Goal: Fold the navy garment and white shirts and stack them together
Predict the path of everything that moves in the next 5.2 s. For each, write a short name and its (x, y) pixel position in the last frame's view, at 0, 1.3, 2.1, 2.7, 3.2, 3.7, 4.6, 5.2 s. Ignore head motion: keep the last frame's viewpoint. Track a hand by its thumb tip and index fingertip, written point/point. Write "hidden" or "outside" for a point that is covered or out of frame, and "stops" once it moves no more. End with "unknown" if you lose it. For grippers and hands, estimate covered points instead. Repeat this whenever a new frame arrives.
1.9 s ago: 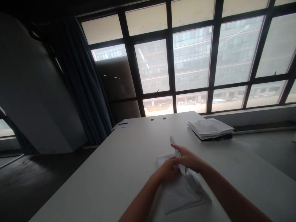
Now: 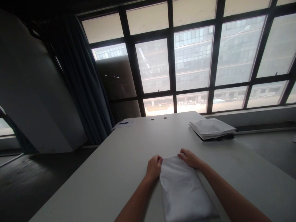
white shirt: (184, 187) (184, 190) (169, 171) (167, 168) (168, 170) (168, 171) (168, 170) (174, 181)
left hand: (161, 159)/(162, 161) (176, 176)/(173, 164) (165, 171)/(165, 166) (170, 185)/(170, 187) (161, 192)/(166, 198) (155, 193)/(161, 197) (172, 193)/(170, 173) (158, 181)/(161, 175)
right hand: (178, 154)/(180, 156) (176, 162)/(172, 154) (188, 173)/(189, 173) (192, 180)/(185, 180) (196, 182)/(190, 179) (192, 184)/(177, 183) (177, 184)/(171, 170) (174, 198)/(171, 173)

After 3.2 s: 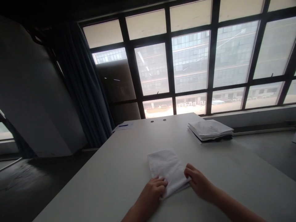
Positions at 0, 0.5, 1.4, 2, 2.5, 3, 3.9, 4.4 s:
white shirt: (167, 171) (167, 173) (167, 172) (173, 183) (173, 183) (174, 184) (177, 186) (176, 190)
left hand: (160, 194)/(165, 199) (155, 195)/(161, 199) (172, 194)/(170, 174) (157, 183)/(160, 177) (158, 180)/(158, 171) (170, 175)/(173, 166) (171, 181)/(173, 174) (168, 173)/(167, 162)
right hand: (194, 183)/(188, 180) (190, 185)/(176, 184) (176, 185)/(170, 171) (173, 199)/(170, 174) (173, 203)/(165, 177) (175, 193)/(169, 171) (173, 171)/(168, 161) (176, 178)/(165, 166)

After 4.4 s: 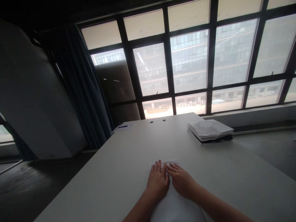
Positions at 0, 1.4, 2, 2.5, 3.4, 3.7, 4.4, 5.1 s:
white shirt: (175, 194) (167, 162) (169, 160) (174, 158) (210, 109) (210, 127) stops
left hand: (167, 176)/(166, 164) (158, 183)/(163, 172) (154, 177)/(159, 173) (158, 173)/(159, 163) (160, 176)/(161, 171) (161, 178)/(162, 168) (168, 176)/(165, 164) unknown
right hand: (175, 181)/(164, 168) (175, 178)/(177, 182) (173, 173)/(172, 174) (181, 161)/(175, 159) (214, 113)/(213, 112) (213, 143)/(213, 143) (170, 176)/(169, 163) unknown

